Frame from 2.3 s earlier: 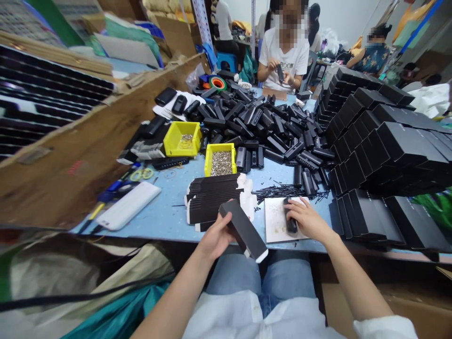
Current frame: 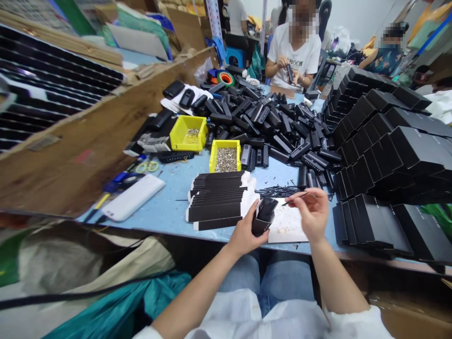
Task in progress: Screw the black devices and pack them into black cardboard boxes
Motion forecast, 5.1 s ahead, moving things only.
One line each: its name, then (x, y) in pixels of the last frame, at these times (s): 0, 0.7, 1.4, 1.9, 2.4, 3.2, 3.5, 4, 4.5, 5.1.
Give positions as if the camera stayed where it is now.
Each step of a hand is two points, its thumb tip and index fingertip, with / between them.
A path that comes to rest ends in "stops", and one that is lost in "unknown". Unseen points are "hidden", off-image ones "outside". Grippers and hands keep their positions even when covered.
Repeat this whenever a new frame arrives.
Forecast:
black cardboard box: (262, 219) (264, 219) (264, 221) (401, 211) (400, 226) stops
black cardboard box: hidden hidden hidden hidden hidden (216, 224) (216, 224) (216, 225) (229, 224) (257, 238)
black plastic device: hidden hidden hidden (315, 184) (298, 176) (301, 216) (294, 216) (308, 230) (302, 215) (302, 215)
right hand: (295, 199)/(299, 187) (267, 219)/(261, 211) (269, 220)/(262, 211) (384, 226)/(406, 209) (294, 179)/(303, 173) (299, 212)/(299, 205) (303, 205)/(298, 201) (290, 221)/(291, 217) (280, 220)/(279, 208) (269, 225)/(257, 214)

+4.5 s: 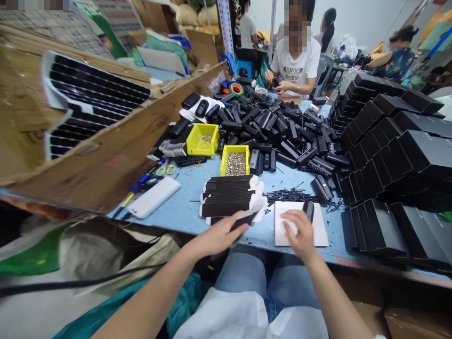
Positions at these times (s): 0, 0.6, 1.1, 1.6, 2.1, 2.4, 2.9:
black cardboard box: (239, 222) (265, 237) (262, 239) (266, 238) (261, 219) (249, 217) (260, 214)
black plastic device: (307, 214) (307, 214) (307, 214) (307, 214) (299, 217) (270, 210) (261, 215)
left hand: (247, 228)/(247, 229) (270, 248)/(269, 223) (279, 241)/(266, 203) (277, 239)/(270, 207) (254, 211)/(256, 208) (257, 225)/(239, 201) (265, 223)/(258, 204)
right hand: (287, 222)/(286, 210) (276, 226)/(265, 215) (270, 227)/(263, 216) (286, 235)/(275, 218) (303, 219)/(310, 208) (270, 210)/(267, 197) (283, 182)/(285, 178)

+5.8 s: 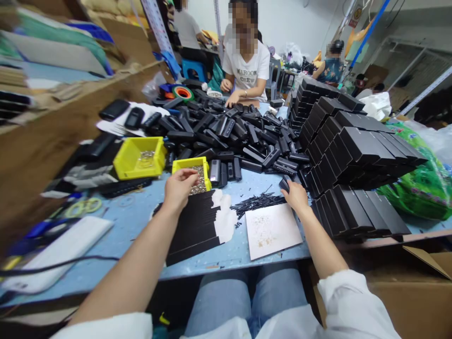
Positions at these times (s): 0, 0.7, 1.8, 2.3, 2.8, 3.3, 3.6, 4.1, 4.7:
black cardboard box: hidden (183, 256) (190, 252) (211, 269) (226, 268) (217, 258) (229, 234) (232, 236) (239, 236)
black plastic device: (286, 186) (267, 218) hidden (272, 227) (272, 227) (273, 226) (258, 226) (231, 236) hidden
left hand: (199, 179)/(198, 175) (231, 233)/(232, 231) (198, 250)/(194, 232) (224, 287)/(219, 243) (247, 260)/(226, 222) (207, 239)/(206, 225) (219, 227)/(225, 224) (239, 244)/(225, 225) (246, 242)/(237, 223)
right hand: (287, 191)/(290, 182) (271, 205)/(263, 205) unknown

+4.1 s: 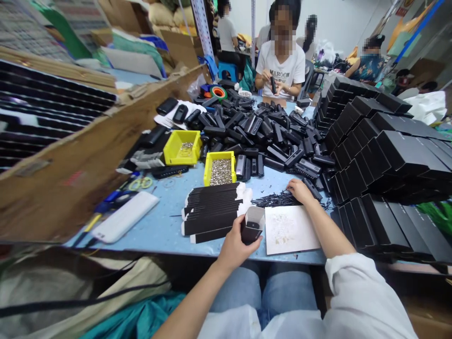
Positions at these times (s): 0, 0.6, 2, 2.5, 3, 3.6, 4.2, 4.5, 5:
black cardboard box: (252, 227) (258, 228) (374, 224) hidden hidden hidden hidden hidden hidden
black cardboard box: hidden hidden hidden (213, 234) (213, 234) (213, 234) (219, 226) (239, 259) (254, 248)
black plastic device: (312, 189) (312, 189) (312, 187) (299, 221) (288, 221) (301, 221) (301, 214) stops
left hand: (258, 235)/(246, 215) (264, 235)/(258, 215) unknown
right hand: (286, 184)/(288, 184) (263, 223)/(259, 212) (309, 189)/(314, 187) (299, 214)/(294, 209) (300, 210)/(288, 206) (302, 216)/(296, 214) (301, 205)/(316, 199) (251, 247)/(254, 228) (262, 236)/(254, 221)

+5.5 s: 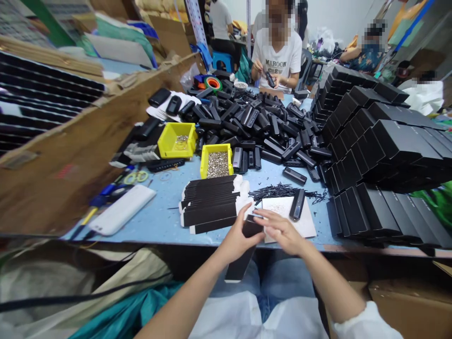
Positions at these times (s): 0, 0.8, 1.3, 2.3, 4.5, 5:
black cardboard box: (245, 245) (248, 217) (245, 220) (254, 212) hidden hidden
black plastic device: (297, 205) (271, 214) (245, 221) hidden hidden hidden
black plastic device: (295, 176) (295, 176) (295, 176) (295, 176) (285, 212) (281, 201)
left hand: (260, 232)/(248, 203) (240, 218)/(246, 216) (252, 227)/(239, 208) (264, 222)/(251, 195) unknown
right hand: (270, 226)/(258, 213) (262, 228)/(278, 204) (281, 180)/(285, 182) (258, 212)/(253, 206) (289, 210)/(291, 205) (290, 190)/(283, 186)

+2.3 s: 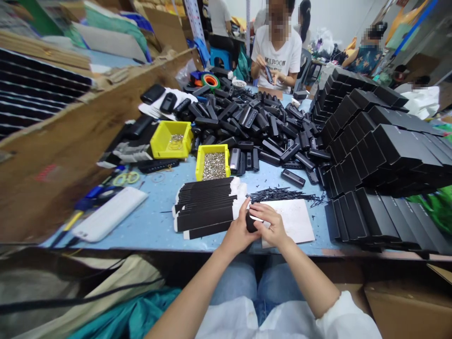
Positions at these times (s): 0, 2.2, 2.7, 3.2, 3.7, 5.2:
black cardboard box: hidden (207, 229) (207, 229) (207, 229) (211, 228) (238, 248)
black plastic device: (292, 178) (283, 217) (280, 207) (281, 211) (291, 216) (289, 221)
right hand: (256, 219)/(250, 212) (288, 215)/(289, 209) (289, 196)/(282, 191) (290, 199)/(283, 194) (283, 212)/(285, 210) (288, 227)/(275, 217)

